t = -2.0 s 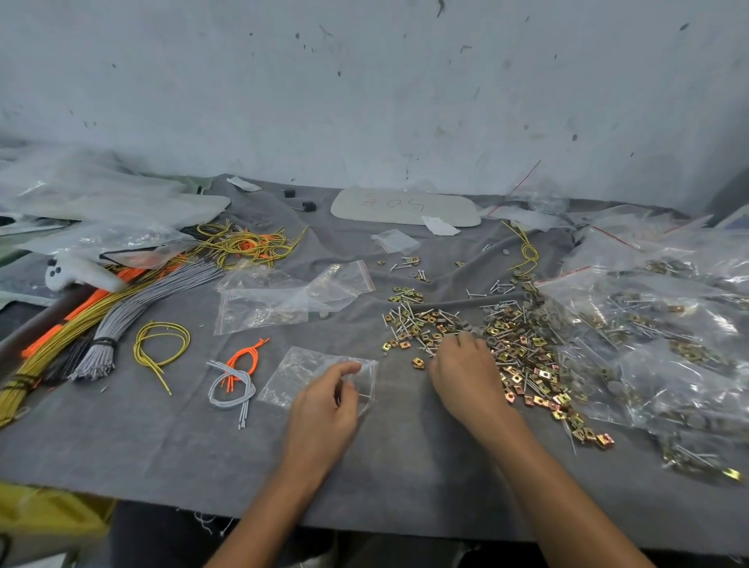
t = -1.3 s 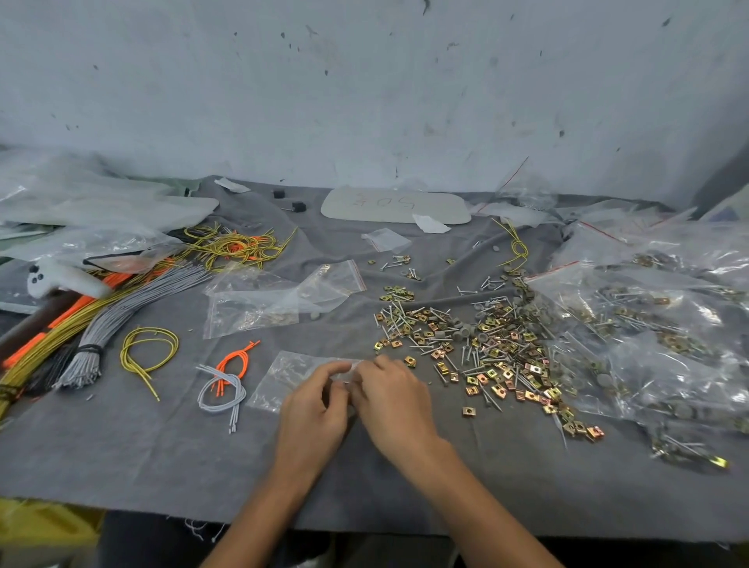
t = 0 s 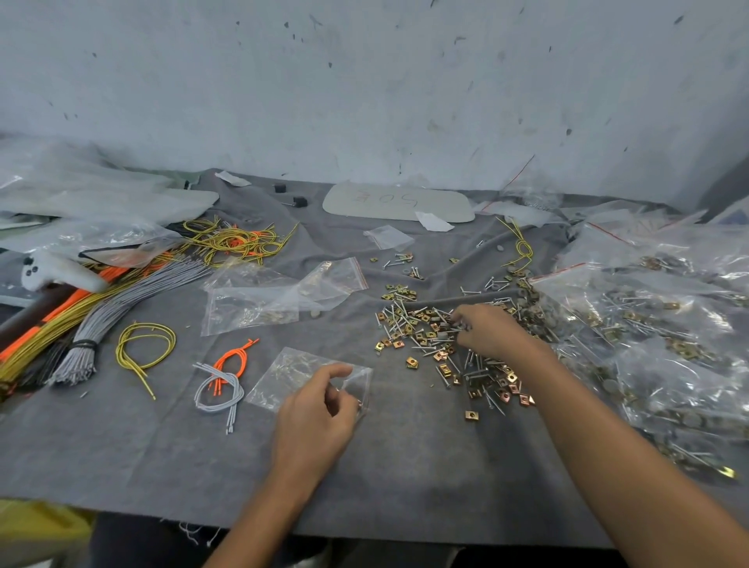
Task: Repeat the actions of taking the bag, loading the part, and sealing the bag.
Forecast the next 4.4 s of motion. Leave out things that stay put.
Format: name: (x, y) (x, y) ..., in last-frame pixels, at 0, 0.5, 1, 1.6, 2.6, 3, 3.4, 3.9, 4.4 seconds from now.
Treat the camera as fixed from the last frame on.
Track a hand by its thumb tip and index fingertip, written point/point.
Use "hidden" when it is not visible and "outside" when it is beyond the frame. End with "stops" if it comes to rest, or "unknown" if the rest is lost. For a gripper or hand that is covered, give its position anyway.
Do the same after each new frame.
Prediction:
right hand: (459, 335)/(451, 320) (465, 340)/(459, 328) (478, 309)/(477, 301) (400, 371)/(392, 352) (364, 385)/(365, 369) (357, 388)/(366, 381) (372, 381)/(366, 373) (384, 371)/(384, 357) (386, 377)/(384, 373)

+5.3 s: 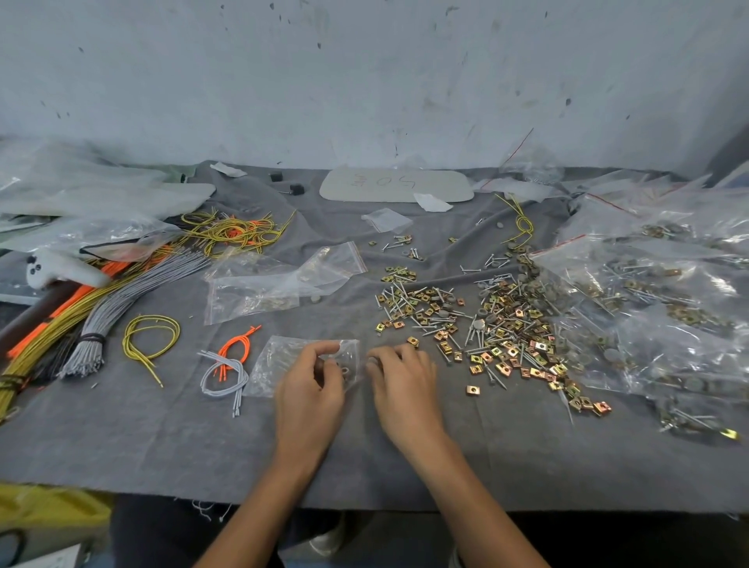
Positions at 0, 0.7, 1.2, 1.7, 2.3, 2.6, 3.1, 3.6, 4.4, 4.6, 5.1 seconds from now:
clear zip bag: (304, 368) (307, 367) (319, 375) (332, 372) (377, 352) (375, 377) (368, 348) (374, 318) (430, 366) (497, 367) (499, 412)
left hand: (330, 363)/(338, 349) (338, 367)/(347, 351) (365, 395)/(372, 368) (359, 424)/(351, 397) (344, 343)/(349, 332) (362, 353)/(366, 342) (358, 298)/(367, 290) (348, 257)/(358, 251) (387, 310)/(392, 304) (451, 347)/(440, 289) (450, 363)/(446, 366)
right hand: (370, 362)/(368, 358) (356, 376)/(342, 367) (368, 372)/(363, 350) (366, 361)/(361, 344) (394, 305)/(388, 300) (367, 341)/(366, 331) (370, 295)/(379, 293) (435, 273)/(435, 274) (501, 326)/(504, 332) (498, 332)/(496, 334) (531, 350)/(530, 357)

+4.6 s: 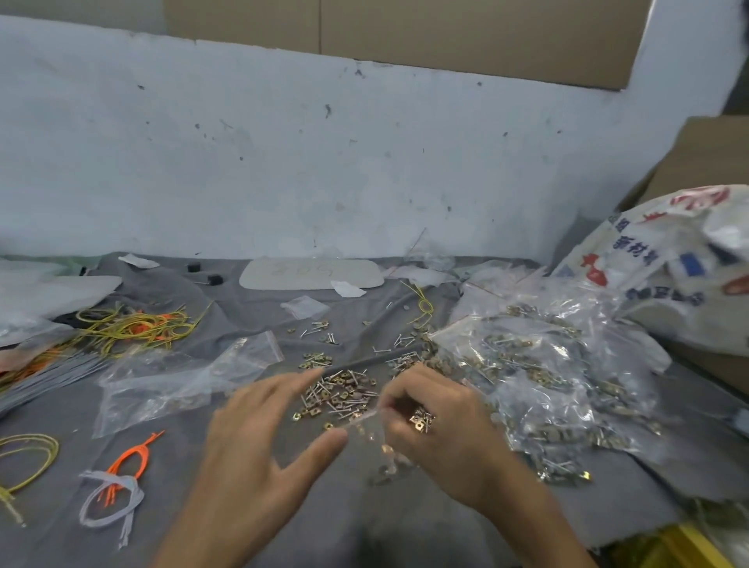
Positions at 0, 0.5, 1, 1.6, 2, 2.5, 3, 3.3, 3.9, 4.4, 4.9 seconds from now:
clear zip bag: (384, 445) (386, 486) (475, 315) hidden hidden hidden hidden hidden hidden hidden hidden
clear zip bag: (241, 361) (241, 361) (241, 361) (241, 361) (251, 357) (253, 366) (277, 399) (272, 441) (279, 453) (250, 465) (253, 464)
left hand: (343, 432)/(335, 381) (344, 447)/(343, 451) (273, 447)/(280, 448) (224, 385)/(229, 374) (238, 358)/(238, 368) (281, 373)/(262, 368) (267, 419)/(274, 415) (274, 489)/(286, 468) (297, 496)/(287, 478) (295, 505)/(278, 459) (276, 488)/(266, 494)
right hand: (383, 414)/(381, 416) (407, 426)/(408, 432) (502, 274)/(497, 280) (367, 418)/(392, 451) (299, 453)/(317, 475) (300, 446)/(316, 464) (302, 441)/(315, 461) (289, 449)/(295, 467) (286, 465)/(299, 482) (282, 468)/(293, 480) (287, 477)/(299, 479)

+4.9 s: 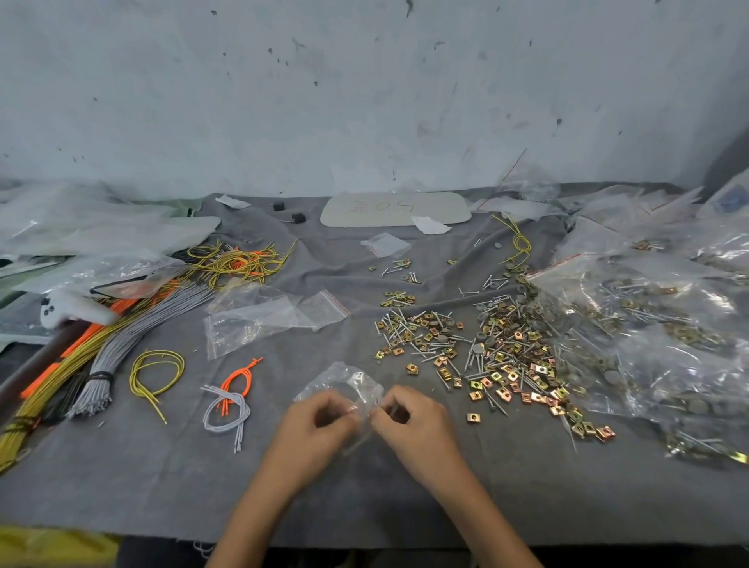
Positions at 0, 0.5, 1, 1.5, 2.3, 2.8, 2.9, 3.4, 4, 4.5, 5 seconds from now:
clear zip bag: (339, 398) (322, 395) (323, 374) stops
square brass clip nut: (412, 369) (412, 369) (395, 369) (376, 368) hidden hidden hidden hidden hidden hidden hidden
left hand: (361, 422)/(352, 426) (351, 415)/(355, 401) (352, 380)/(360, 376) (350, 386)/(357, 360) (345, 386)/(358, 356) (338, 383)/(351, 361) stops
right hand: (372, 414)/(383, 416) (360, 414)/(371, 418) (409, 370)/(409, 358) (371, 374)/(368, 368) (356, 387)/(349, 379) (394, 361)/(384, 345) (385, 355)/(379, 339) (383, 372)/(390, 373) (396, 367)/(399, 372) (389, 366)/(384, 360) (405, 374)/(400, 361)

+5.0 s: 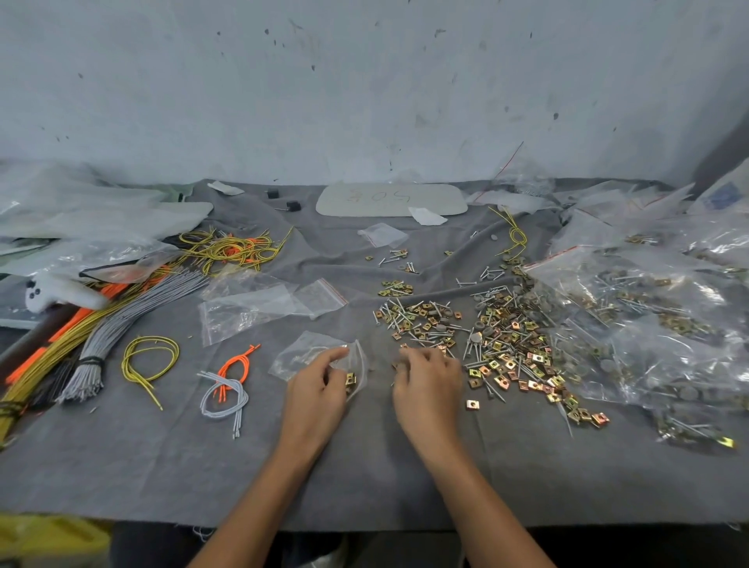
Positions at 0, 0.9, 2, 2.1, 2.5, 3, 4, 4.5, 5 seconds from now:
clear zip bag: (318, 362) (320, 362) (316, 361) (317, 361) (317, 361) (317, 361) (314, 361) (318, 364) (337, 374)
left hand: (336, 373)/(350, 348) (338, 372)/(351, 348) (339, 372)/(351, 346) (338, 373)/(352, 346) (337, 373)/(352, 346) (337, 373)/(351, 347) (333, 372)/(346, 347) (336, 372)/(350, 348) (312, 388)/(322, 368)
right hand: (405, 362)/(400, 349) (432, 350)/(428, 344) (370, 370)/(359, 347) (368, 372)/(356, 350) (365, 375)/(360, 355) (364, 377)/(356, 368) (355, 402)/(333, 378) (406, 371)/(402, 368) (374, 386)/(370, 389)

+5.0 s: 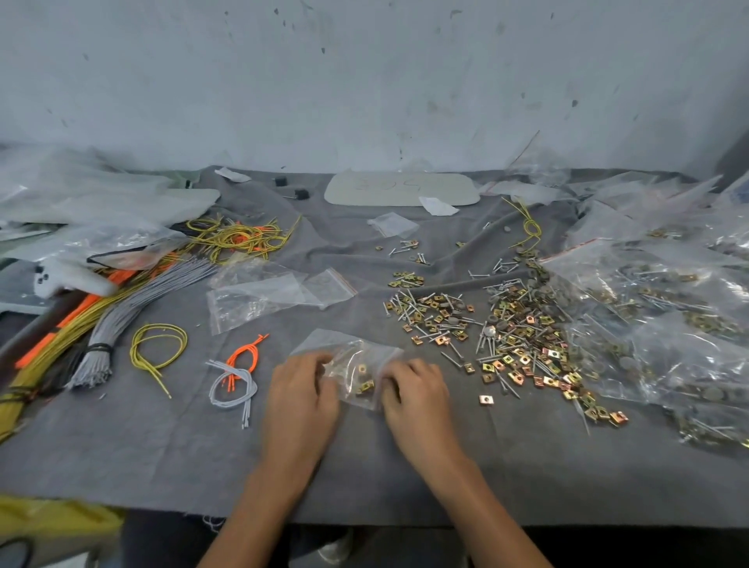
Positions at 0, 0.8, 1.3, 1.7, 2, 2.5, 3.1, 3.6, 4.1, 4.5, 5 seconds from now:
clear zip bag: (348, 367) (340, 355) (345, 347) (342, 346) (341, 348) (345, 353) (342, 353) stops
silver screw: hidden hidden hidden (411, 348) (380, 362) hidden hidden hidden hidden hidden hidden
left hand: (322, 380)/(332, 360) (374, 377)/(362, 375) (375, 354)/(377, 353) (366, 358)/(371, 348) (353, 358)/(363, 340) (369, 363)/(378, 344) (364, 361)/(375, 343) stops
right hand: (385, 380)/(381, 383) (379, 391)/(364, 374) (459, 351)/(460, 344) (424, 358)/(421, 359) (390, 368)/(390, 369) (380, 376)/(370, 362) (387, 372)/(387, 369) (386, 386)/(364, 369) (486, 346)/(470, 342) (481, 345)/(473, 338) (499, 341)/(493, 332)

